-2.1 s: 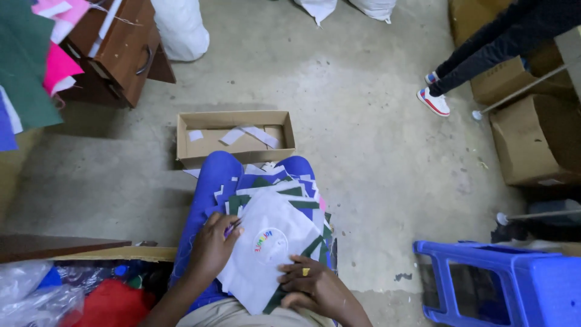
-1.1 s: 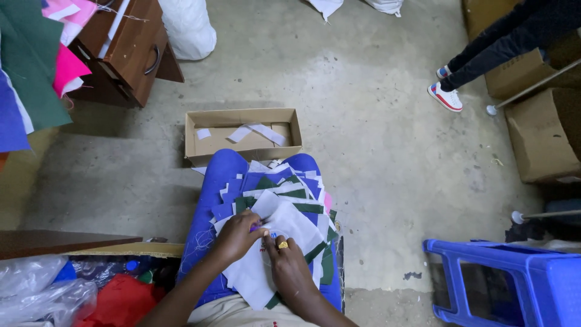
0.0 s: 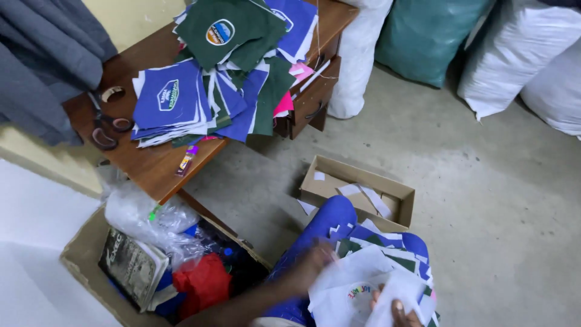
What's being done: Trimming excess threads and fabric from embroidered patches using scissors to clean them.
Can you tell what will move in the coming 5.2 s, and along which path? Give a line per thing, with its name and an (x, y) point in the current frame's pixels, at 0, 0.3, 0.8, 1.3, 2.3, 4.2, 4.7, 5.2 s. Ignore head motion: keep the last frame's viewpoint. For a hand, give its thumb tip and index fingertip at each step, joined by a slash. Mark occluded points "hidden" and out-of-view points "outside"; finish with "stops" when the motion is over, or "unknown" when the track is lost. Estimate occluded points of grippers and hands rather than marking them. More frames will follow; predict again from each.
large black-handled scissors: (103, 121) (103, 121) (103, 121) (103, 121) (103, 121) (103, 121) (187, 168) (268, 213)
green embroidered patch with white backing: (359, 292) (355, 288) (365, 301) (367, 303) (370, 306) (365, 286) (365, 299) (360, 291)
white backing scraps: (398, 295) outside hidden hidden hidden hidden hidden outside
left hand: (326, 257)/(327, 256) (150, 171)/(149, 175) (307, 242)/(313, 240) (351, 270)/(345, 269) (358, 287)/(353, 285) (121, 129)/(120, 140) unknown
right hand: (392, 302)/(397, 284) outside/(394, 317) (390, 320)/(386, 301) (375, 318)/(371, 299) (378, 325)/(368, 293) (396, 308)/(405, 294) outside/(359, 324) (372, 309)/(372, 313)

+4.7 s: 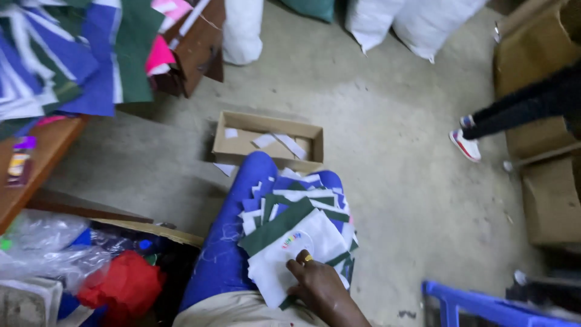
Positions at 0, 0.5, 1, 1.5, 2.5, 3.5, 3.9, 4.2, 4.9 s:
large black-handled scissors: outside (126, 192) (248, 218) (265, 227) (256, 276) (269, 263) (273, 256) (272, 261) (261, 234)
green embroidered patch with white backing: (292, 245) (285, 241) (295, 227) (300, 223) (304, 235) (291, 228) (286, 232) (280, 228) (285, 217)
white backing scraps: hidden (313, 297) (304, 291) (295, 286) (296, 274) (286, 295) (288, 301) (299, 287) (299, 268)
right hand: (295, 294)/(292, 269) (299, 253)/(299, 256) (282, 261)/(286, 249) (296, 242)/(293, 243) (307, 228)/(294, 233) (291, 246)/(294, 244) (290, 253)/(293, 248) (306, 250)/(302, 236) (286, 222)/(294, 223)

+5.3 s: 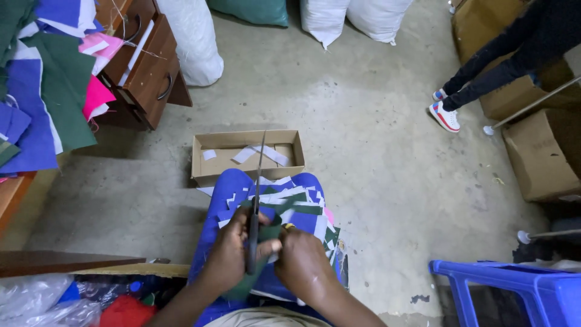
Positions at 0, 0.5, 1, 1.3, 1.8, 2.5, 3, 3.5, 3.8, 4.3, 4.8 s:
large black-handled scissors: (255, 207) (241, 210) (252, 214) (265, 219) (233, 293) (244, 273) (289, 206) (296, 199) (254, 197) (251, 202) (244, 235)
green embroidered patch with white backing: (263, 243) (264, 252) (279, 259) (280, 247) (274, 244) (275, 241) (285, 242) (280, 244) (277, 235) (279, 236) (286, 234)
white backing scraps: (288, 286) (297, 295) (302, 291) (283, 291) (285, 281) (285, 284) (288, 300) (307, 310) (303, 296) (290, 288) (295, 284)
left hand: (273, 246)/(260, 221) (259, 246)/(252, 239) (270, 254)/(267, 234) (262, 250)/(254, 243) outside (235, 304)/(228, 310) (271, 222)/(270, 216) (280, 214)/(282, 209) (254, 223)/(248, 224) (264, 232)/(260, 221) (251, 260)/(251, 261)
right hand: (291, 257)/(283, 244) (281, 249)/(274, 245) (292, 264)/(295, 259) (271, 253)/(276, 248) (279, 240)/(278, 237) (273, 247)/(276, 245) (269, 271)/(271, 266) (303, 278)/(290, 259) (289, 260)/(283, 249) (267, 245)/(270, 243) (281, 243)/(281, 238)

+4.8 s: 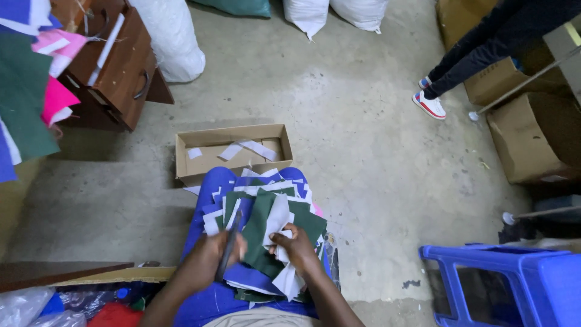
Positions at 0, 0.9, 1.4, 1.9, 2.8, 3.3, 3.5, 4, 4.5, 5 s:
large black-handled scissors: (233, 232) (232, 289) (242, 273) (247, 262) (220, 246) (215, 281) (223, 294) (205, 278) (256, 214) (246, 203)
green embroidered patch with white backing: (277, 229) (276, 230) (271, 232) (270, 233) (268, 239) (284, 238) (283, 235) (262, 229) (290, 227) (277, 224)
white backing scraps: (288, 278) (285, 274) (279, 282) (278, 286) (292, 276) (311, 284) (318, 286) (292, 267) (308, 294) (286, 289)
left hand: (242, 257)/(242, 258) outside (233, 307)/(235, 316) (241, 295)/(243, 301) (190, 271)/(185, 269) (182, 314)/(176, 315) outside (187, 309)/(182, 316) (277, 260)/(268, 232) (259, 241)/(256, 236)
right hand: (273, 238)/(272, 233) (280, 231)/(279, 228) (267, 242)/(270, 237) (264, 245)/(268, 243) (288, 227)/(279, 232) (296, 242)/(296, 241) (296, 243)/(297, 232) (274, 223)/(277, 227) (289, 248)/(291, 245) (257, 247)/(271, 243)

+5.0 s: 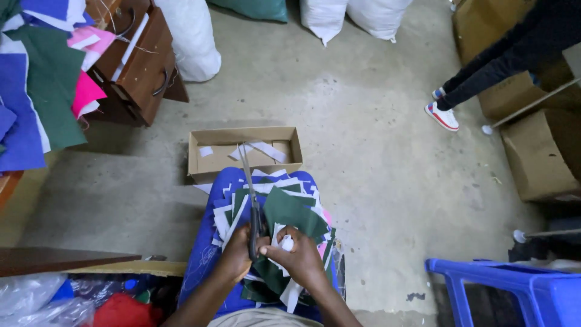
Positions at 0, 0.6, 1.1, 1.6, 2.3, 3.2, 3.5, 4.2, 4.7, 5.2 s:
large black-handled scissors: (254, 205) (279, 215) (234, 284) (231, 285) (252, 259) (121, 283) (157, 232) (311, 234) (240, 191) (280, 193)
green embroidered patch with white backing: (286, 227) (308, 238) (288, 242) (285, 242) (283, 238) outside outside hidden hidden hidden
blue embroidered patch with white backing: (243, 216) (243, 216) (243, 216) (243, 216) (243, 216) (259, 227) (259, 231) (272, 224) (270, 233) (273, 236)
white backing scraps: (291, 292) (303, 297) (294, 283) (291, 284) (283, 299) (307, 286) (305, 292) (321, 291) (301, 296) (303, 301)
left hand: (265, 244)/(262, 239) (282, 254)/(282, 250) (222, 309)/(214, 322) (210, 326)/outside (245, 283)/(245, 291) (92, 320)/(91, 314) (178, 252)/(168, 251) (296, 260)/(294, 252) (238, 226)/(234, 220) (261, 209)/(267, 195)
right hand: (265, 249)/(278, 246) (293, 254)/(295, 256) (285, 244)/(283, 240) (279, 244)/(282, 242) (267, 255)/(274, 260) (299, 232)/(296, 252) (293, 238)/(289, 227) (319, 238)/(316, 239) (287, 258)/(275, 247) (288, 259)/(274, 251)

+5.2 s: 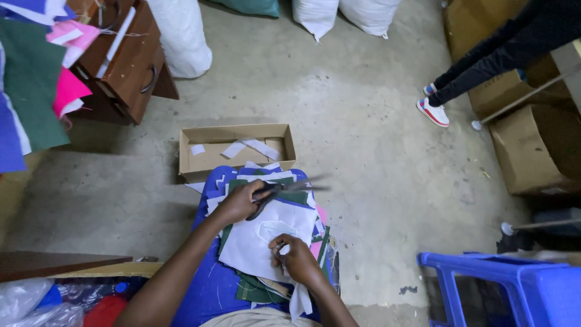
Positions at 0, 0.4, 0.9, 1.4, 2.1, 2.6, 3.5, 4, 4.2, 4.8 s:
large black-handled scissors: (277, 189) (292, 195) (277, 219) (296, 213) (281, 209) (276, 215) (190, 322) (214, 285) (220, 282) (222, 285)
blue embroidered patch with white backing: (270, 233) (273, 236) (270, 248) (277, 248) (274, 248) (280, 262) (281, 265) (281, 265) stops
white backing scraps: (300, 300) (302, 298) (296, 294) (292, 316) (296, 308) (294, 306) (306, 304) (308, 310) stops
left hand: (257, 206)/(263, 191) (278, 216)/(280, 205) (260, 241)/(266, 225) (274, 228)/(279, 215) (252, 223)/(261, 202) (273, 247)/(274, 235) outside (189, 310)/(178, 317) (197, 307)/(189, 312) (206, 307)/(195, 313)
right hand: (284, 258)/(271, 249) (285, 255)/(274, 229) (279, 239)/(275, 236) (283, 261)/(284, 233) (290, 263)/(279, 239) (277, 243)/(274, 257) (291, 256)/(301, 251) (284, 264)/(293, 261) (285, 265)/(292, 264) (279, 270)/(278, 265)

